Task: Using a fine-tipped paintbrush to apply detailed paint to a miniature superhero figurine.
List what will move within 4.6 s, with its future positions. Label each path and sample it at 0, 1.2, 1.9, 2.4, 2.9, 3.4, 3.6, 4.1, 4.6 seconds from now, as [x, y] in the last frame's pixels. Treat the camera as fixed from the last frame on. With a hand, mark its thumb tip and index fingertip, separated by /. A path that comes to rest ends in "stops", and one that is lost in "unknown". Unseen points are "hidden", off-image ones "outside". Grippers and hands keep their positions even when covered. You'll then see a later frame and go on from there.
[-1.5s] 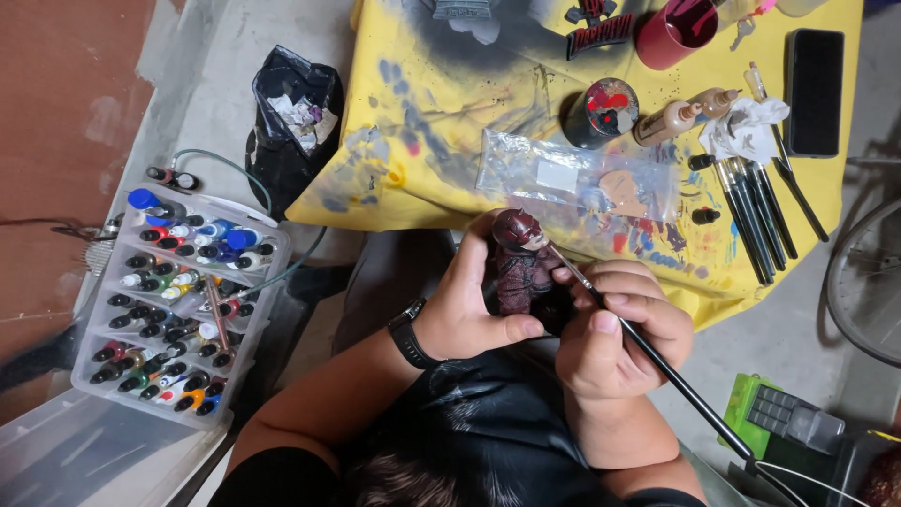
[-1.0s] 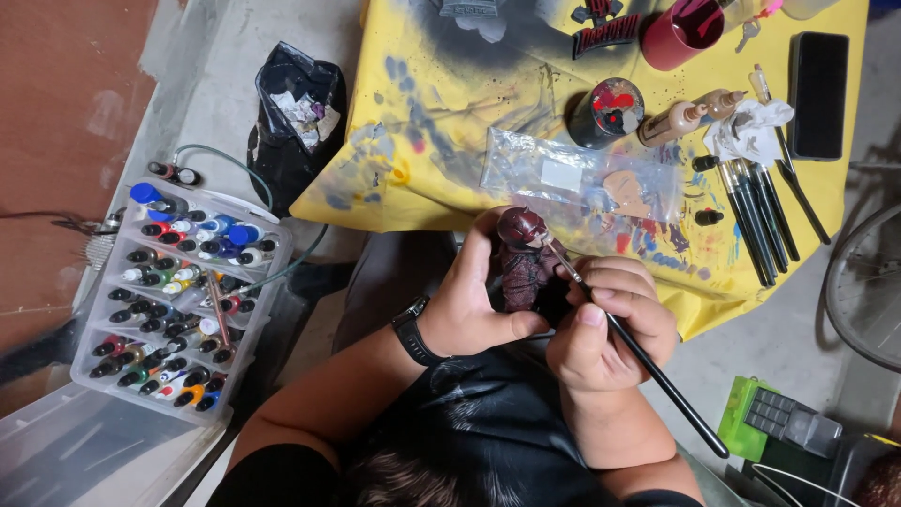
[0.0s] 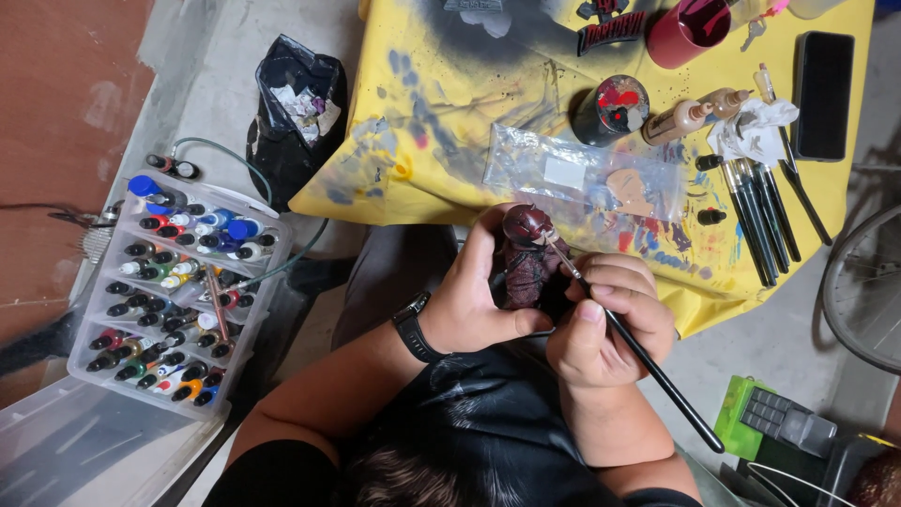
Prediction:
long black fine-tipped paintbrush: [636, 346] [636, 345] [634, 345] [631, 344] [629, 343] [629, 343] [629, 344] [693, 337] [698, 317]
left hand: [551, 331]/[521, 212] [555, 326]/[526, 209] [554, 326]/[525, 209] [553, 327]/[524, 211] [552, 327]/[524, 211] [553, 327]/[525, 212] [553, 326]/[525, 213] [548, 310]/[521, 205] [548, 292]/[510, 201]
right hand: [584, 301]/[594, 296] [583, 298]/[593, 293] [581, 300]/[591, 293] [579, 300]/[589, 293] [578, 301]/[588, 294] [578, 301]/[588, 294] [579, 299]/[590, 295] [653, 301]/[660, 293] [665, 284]/[669, 272]

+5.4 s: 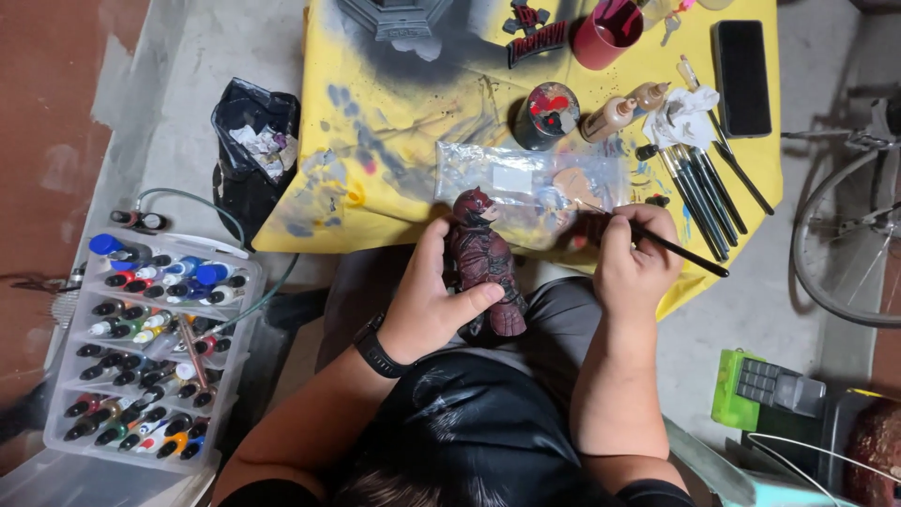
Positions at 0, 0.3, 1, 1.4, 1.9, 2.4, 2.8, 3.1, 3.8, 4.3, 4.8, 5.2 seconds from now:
dark red superhero figurine: [483, 262] [482, 262] [483, 276] [471, 278] [464, 273] [468, 273] stops
long black fine-tipped paintbrush: [656, 239] [646, 232] [610, 327] [601, 331] [593, 341] [600, 331] [589, 339] [579, 333] [570, 326] stops
left hand: [500, 289]/[459, 214] [501, 288]/[463, 216] [486, 303]/[475, 223] [477, 313]/[478, 225] [466, 304]/[476, 217] [487, 299]/[472, 218] [492, 293]/[472, 235] [499, 286]/[464, 232] stops
right hand: [626, 215]/[621, 210] [620, 215]/[614, 211] [558, 301]/[567, 292] [546, 304]/[552, 300] [533, 314]/[541, 307] [549, 303]/[555, 296] [537, 300]/[548, 297] [529, 288]/[539, 283] [521, 281]/[528, 276] stops

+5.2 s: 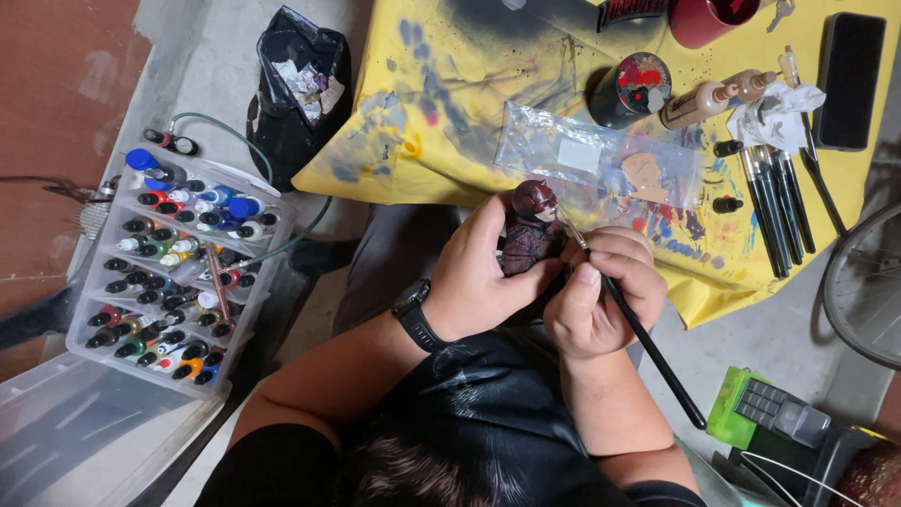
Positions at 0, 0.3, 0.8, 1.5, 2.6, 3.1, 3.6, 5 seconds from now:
long black fine-tipped paintbrush: [631, 320] [630, 320] [627, 319] [630, 318] [628, 315] [629, 314] [629, 311] [659, 322]
left hand: [556, 264]/[532, 208] [555, 265]/[532, 210] [557, 262]/[533, 208] [555, 263]/[531, 207] [555, 262]/[530, 207] [553, 260]/[531, 203] [554, 260]/[530, 204] [556, 266]/[552, 214]
right hand: [590, 265]/[595, 261] [583, 261]/[590, 257] [580, 262]/[587, 259] [582, 262]/[591, 259] [578, 260]/[587, 257] [581, 258]/[589, 254] [581, 255]/[588, 252] [607, 279]/[614, 275]

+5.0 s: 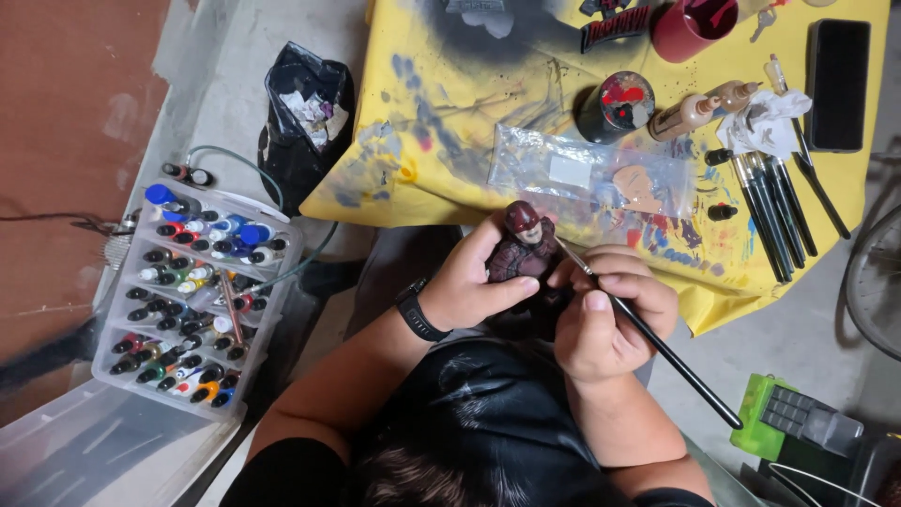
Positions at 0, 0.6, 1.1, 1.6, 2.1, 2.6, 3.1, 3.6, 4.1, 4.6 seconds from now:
dark red superhero figurine: [524, 256] [527, 263] [529, 265] [533, 273] [537, 267] [567, 243] [584, 237] [597, 240] [599, 248] [600, 247]
long black fine-tipped paintbrush: [648, 332] [645, 342] [641, 352] [725, 261] [741, 288] [706, 308] [725, 339] [652, 398] [635, 387] [624, 388]
left hand: [549, 280]/[543, 229] [537, 293]/[554, 207] [535, 301]/[554, 213] [524, 310]/[543, 219] [512, 294]/[534, 210] [539, 281]/[562, 176] [564, 272]/[566, 174] [578, 278]/[574, 175] [588, 288]/[582, 181] [593, 288]/[589, 178]
right hand: [595, 292]/[603, 287] [593, 312]/[597, 300] [585, 322]/[593, 311] [692, 230]/[694, 226] [698, 248]/[699, 247] [691, 277]/[696, 268] [714, 308]/[720, 299] [598, 366]/[610, 345] [583, 356]/[595, 342] [570, 353]/[584, 342]

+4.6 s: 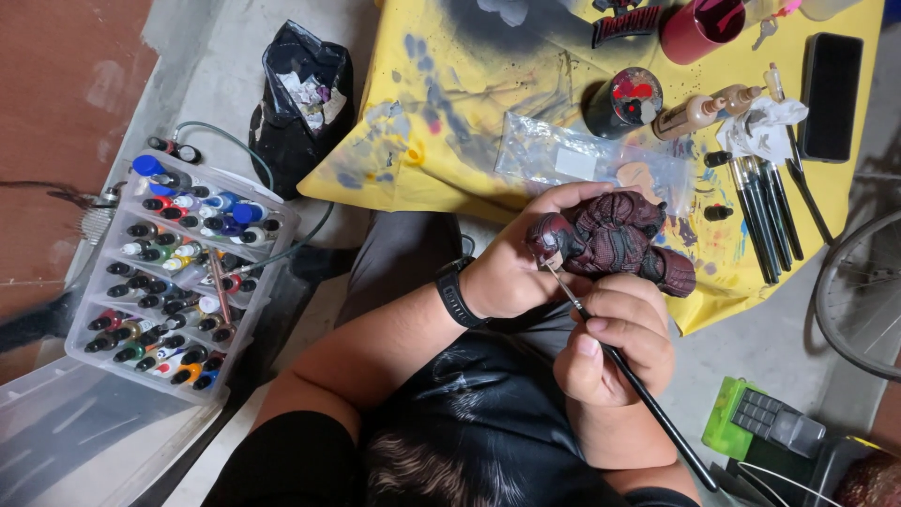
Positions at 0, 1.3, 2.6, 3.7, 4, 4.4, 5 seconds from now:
dark red superhero figurine: [610, 238] [607, 236] [607, 232] [606, 232] [607, 232] [594, 227] [584, 229]
long black fine-tipped paintbrush: [629, 376] [628, 367] [627, 359] [630, 360] [630, 359] [661, 341] [669, 328]
left hand: [599, 279]/[603, 168] [601, 280]/[606, 166] [595, 274]/[600, 166] [597, 275]/[602, 167] [599, 273]/[603, 165] [596, 258]/[594, 164] [608, 259]/[595, 182]
right hand: [578, 340]/[589, 330] [578, 332]/[588, 322] [579, 326]/[587, 316] [581, 332]/[590, 319] [583, 328]/[591, 318] [620, 319]/[631, 309] [635, 303]/[648, 298]

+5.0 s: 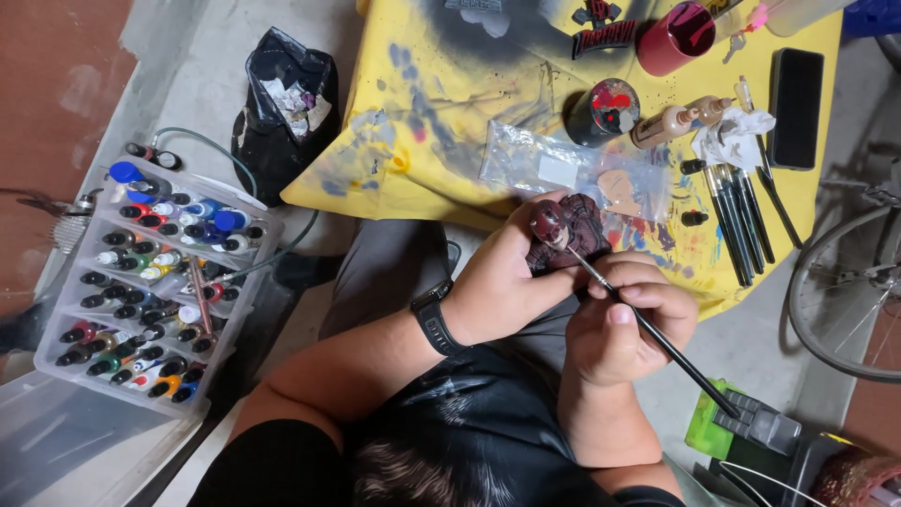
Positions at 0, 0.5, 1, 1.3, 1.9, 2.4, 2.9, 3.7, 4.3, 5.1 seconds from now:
dark red superhero figurine: [567, 234] [567, 235] [567, 237] [566, 237] [567, 237] [553, 247] [530, 261] [569, 256] [580, 262] [580, 238]
long black fine-tipped paintbrush: [650, 330] [647, 332] [646, 333] [645, 333] [644, 333] [734, 336] [680, 262] [626, 382] [605, 397] [593, 408]
left hand: [591, 263]/[577, 188] [590, 266]/[574, 195] [581, 267]/[571, 193] [584, 266]/[572, 194] [586, 266]/[573, 194] [563, 269]/[558, 203] [540, 283]/[534, 208] [565, 306]/[576, 216] [570, 294]/[582, 214] [567, 293]/[562, 202]
right hand: [618, 305]/[630, 300] [606, 303]/[616, 297] [603, 302]/[615, 296] [602, 300]/[613, 297] [601, 301]/[612, 298] [708, 301]/[715, 300] [650, 234]/[649, 232] [591, 352]/[596, 341] [572, 359]/[579, 349] [570, 382]/[572, 367]

